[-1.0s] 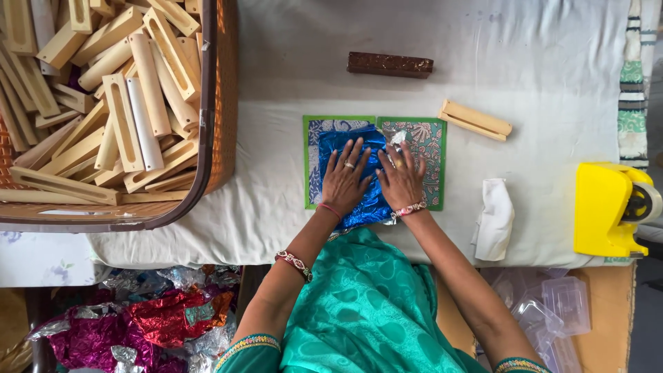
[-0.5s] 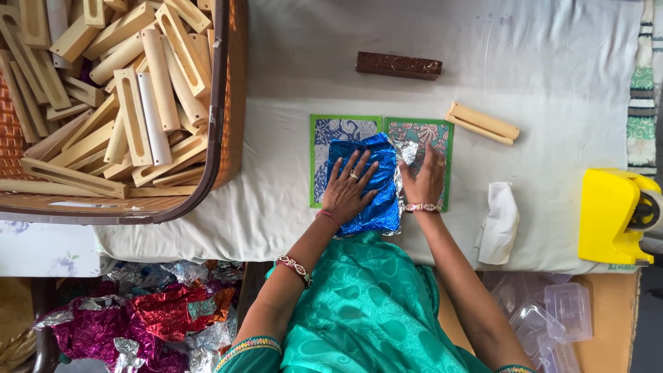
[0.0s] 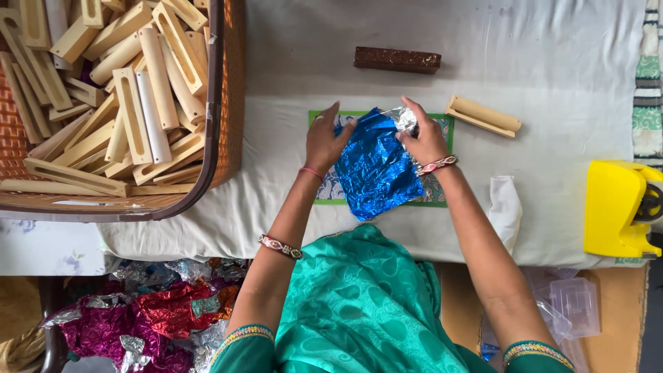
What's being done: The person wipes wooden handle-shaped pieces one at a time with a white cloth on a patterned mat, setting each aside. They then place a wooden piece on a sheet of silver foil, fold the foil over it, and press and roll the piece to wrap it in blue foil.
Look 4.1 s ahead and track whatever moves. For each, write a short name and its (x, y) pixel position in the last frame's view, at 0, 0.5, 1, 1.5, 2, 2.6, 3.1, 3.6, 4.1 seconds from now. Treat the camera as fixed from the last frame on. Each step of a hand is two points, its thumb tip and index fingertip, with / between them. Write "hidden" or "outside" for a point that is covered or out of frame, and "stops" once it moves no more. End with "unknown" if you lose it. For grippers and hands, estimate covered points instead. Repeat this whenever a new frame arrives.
light wooden handle piece: (484, 116) (484, 116) (484, 116) (484, 116) (480, 114) (478, 117) (461, 121) (370, 144) (361, 150)
left hand: (354, 125)/(339, 104) (348, 150)/(351, 128) (346, 149)/(347, 129) (355, 159)/(356, 134) (368, 172)/(362, 142) (369, 172)/(362, 142) (368, 171)/(360, 142) (332, 162)/(319, 137) (322, 153)/(325, 136)
right hand: (397, 136)/(404, 96) (387, 143)/(398, 119) (398, 141)/(403, 135) (374, 151)/(369, 133) (474, 126)/(484, 103) (478, 130)/(477, 111) (460, 135)/(464, 113) (383, 154)/(372, 137) (377, 159)/(364, 143)

